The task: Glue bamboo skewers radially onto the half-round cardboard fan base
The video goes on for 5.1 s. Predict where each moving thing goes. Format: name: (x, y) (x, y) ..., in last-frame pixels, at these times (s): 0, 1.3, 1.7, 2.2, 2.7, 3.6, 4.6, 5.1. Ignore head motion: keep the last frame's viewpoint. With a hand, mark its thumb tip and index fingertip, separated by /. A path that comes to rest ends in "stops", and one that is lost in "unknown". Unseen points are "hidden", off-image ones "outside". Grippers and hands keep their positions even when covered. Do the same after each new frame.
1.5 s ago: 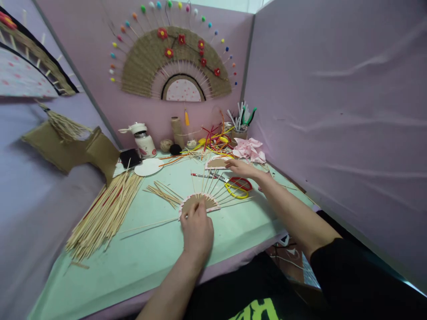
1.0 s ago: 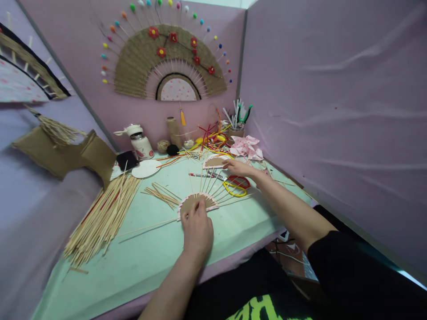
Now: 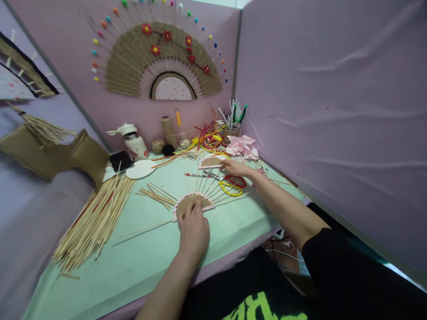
right hand: (225, 169)/(217, 166) (227, 169)/(219, 165) (227, 169)/(218, 164) (227, 168)/(219, 163) (212, 166)/(207, 162) (215, 166)/(208, 163) (211, 168)/(209, 167) (211, 169)/(208, 168)

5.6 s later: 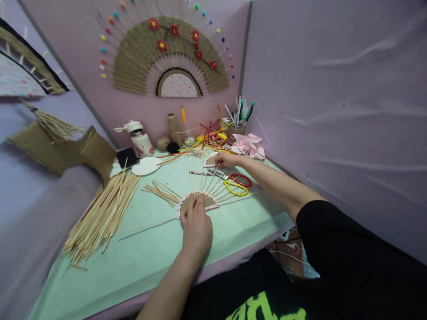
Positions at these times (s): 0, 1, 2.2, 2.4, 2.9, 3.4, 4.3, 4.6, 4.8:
right hand: (219, 167)/(217, 168) (219, 167)/(217, 169) (220, 162)/(217, 162) (222, 160)/(218, 162) (222, 161)/(217, 163) (222, 162)/(217, 163) (215, 163)/(208, 160) stops

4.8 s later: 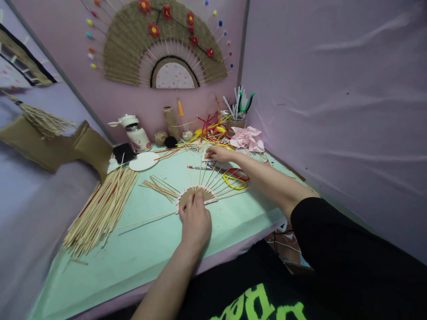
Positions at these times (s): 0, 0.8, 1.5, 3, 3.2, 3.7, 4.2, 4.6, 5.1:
right hand: (213, 157)/(205, 154) (214, 157)/(206, 154) (205, 170)/(205, 173) (207, 171)/(207, 174) (207, 172)/(207, 175) (215, 150)/(210, 150) (215, 153)/(210, 151) stops

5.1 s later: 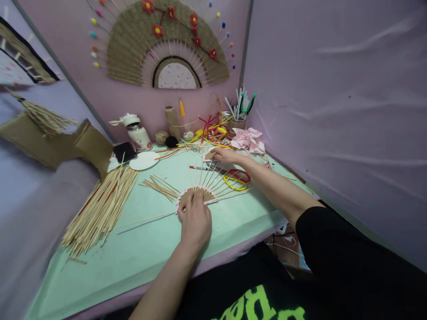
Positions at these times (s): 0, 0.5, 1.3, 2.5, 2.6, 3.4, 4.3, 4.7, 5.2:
pink hot glue gun: hidden hidden hidden (267, 176) (267, 176) (308, 170) (307, 172) (302, 171) (258, 185)
thin bamboo skewer: (232, 190) (232, 190) (232, 190) (232, 190) (232, 190) (232, 190) (234, 189) (228, 178) (186, 183)
left hand: (202, 205)/(204, 192) (202, 205)/(204, 191) (202, 203)/(202, 188) (203, 206)/(211, 199) (203, 206)/(211, 199) (217, 194)/(218, 196) (226, 186)/(224, 189) (228, 175)/(225, 180) (187, 183)/(188, 189)
right hand: (215, 155)/(210, 153) (215, 156)/(209, 154) (218, 152)/(213, 149) (266, 180)/(271, 177) (267, 179)/(271, 177) (311, 175)/(290, 176) (312, 178)/(289, 175) (306, 177)/(283, 181) (260, 188)/(252, 199)

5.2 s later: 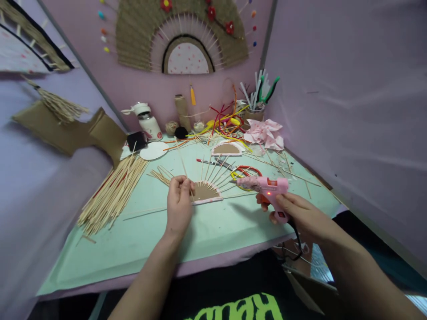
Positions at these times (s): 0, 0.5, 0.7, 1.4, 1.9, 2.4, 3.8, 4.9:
pink hot glue gun: (268, 188) (246, 192) (243, 193) (240, 193) (241, 192) (243, 192) (298, 183) (307, 187)
thin bamboo skewer: (187, 178) (195, 185) (196, 185) (195, 184) (196, 183) (196, 184) (238, 182) (238, 192)
left hand: (188, 178)/(190, 185) (196, 184)/(197, 190) (196, 184)/(198, 190) (197, 185)/(197, 190) (197, 185)/(198, 190) (197, 186)/(198, 190) (229, 184)/(231, 189) (206, 197)/(216, 197)
right hand: (271, 192)/(260, 201) (246, 196)/(248, 210) (242, 196)/(247, 210) (238, 196)/(245, 210) (239, 196)/(243, 207) (242, 195)/(249, 209) (295, 180)/(299, 169) (259, 178)/(257, 183)

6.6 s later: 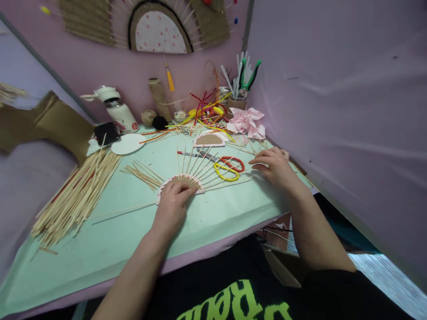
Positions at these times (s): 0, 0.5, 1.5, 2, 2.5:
thin bamboo skewer: (225, 181) (223, 182) (224, 181) (209, 186) (202, 188)
right hand: (252, 163)/(248, 165) (246, 170)/(246, 172) (247, 165)/(248, 168) (213, 179)/(214, 184) (209, 181)/(209, 186)

